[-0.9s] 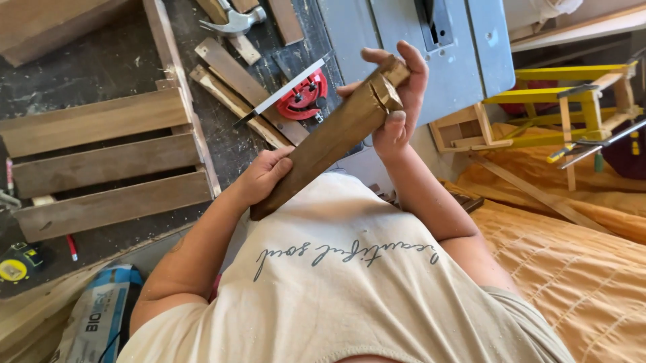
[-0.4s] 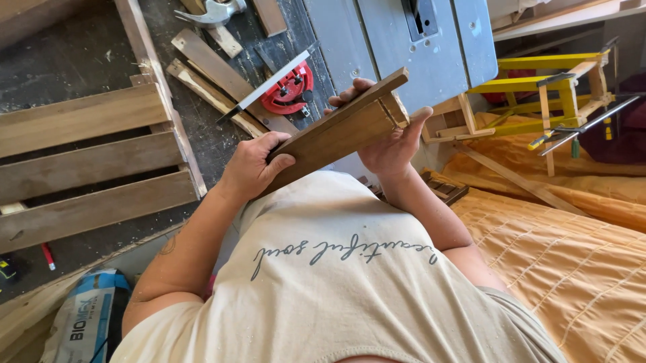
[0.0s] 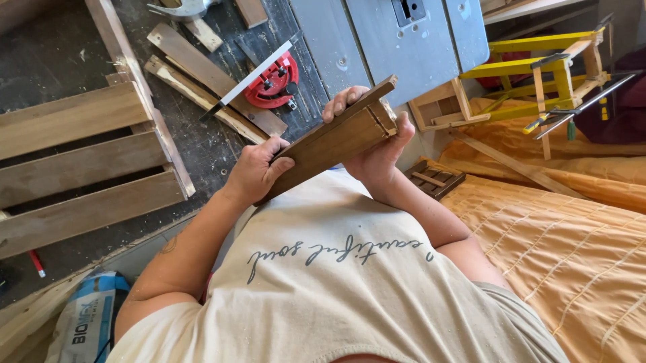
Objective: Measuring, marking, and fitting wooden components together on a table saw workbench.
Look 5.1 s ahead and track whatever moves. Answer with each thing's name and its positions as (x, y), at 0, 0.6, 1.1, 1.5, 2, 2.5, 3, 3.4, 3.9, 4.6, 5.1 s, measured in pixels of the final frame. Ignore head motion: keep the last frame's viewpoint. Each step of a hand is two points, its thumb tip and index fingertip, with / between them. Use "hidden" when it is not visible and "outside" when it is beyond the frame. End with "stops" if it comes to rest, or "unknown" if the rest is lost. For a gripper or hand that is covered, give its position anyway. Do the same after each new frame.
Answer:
brown wooden piece with notched end: (325, 143) (327, 142) (358, 125) (387, 108) (382, 84) (396, 96) (408, 81) (419, 75) (433, 62) (452, 31) (457, 15)
left hand: (295, 160)/(291, 152) (294, 140)/(299, 172) (333, 167)/(318, 150) (365, 164)/(356, 127) (388, 151)/(357, 120) (407, 160)/(375, 120) (426, 140)/(396, 110) (452, 126)/(418, 108) (460, 115)/(424, 100) (495, 78)/(453, 74) (503, 59)/(459, 57)
right hand: (412, 116)/(352, 100) (365, 130)/(353, 101) (387, 100)/(381, 99) (399, 98)/(386, 94) (374, 97)/(366, 94) (389, 112)/(387, 114) (399, 114)/(402, 108) (419, 110)/(420, 108) (442, 89)/(433, 94) (472, 54)/(458, 68) (471, 37)/(456, 53)

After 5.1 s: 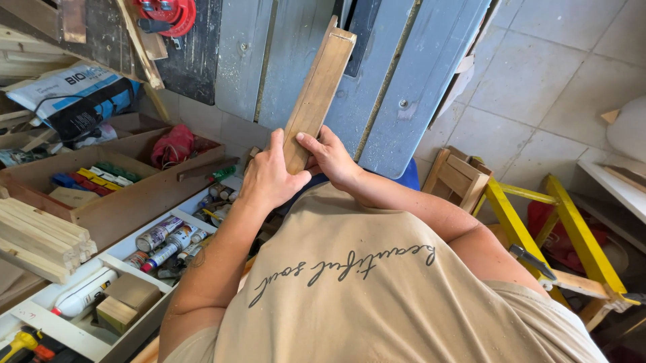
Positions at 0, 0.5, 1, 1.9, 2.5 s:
brown wooden piece with notched end: (317, 99) (321, 94) (320, 95) (302, 101) (296, 102)
left hand: (303, 176)/(283, 136) (308, 171)/(287, 133) (309, 171)/(289, 137) (293, 174)/(278, 115) (302, 169)/(280, 109)

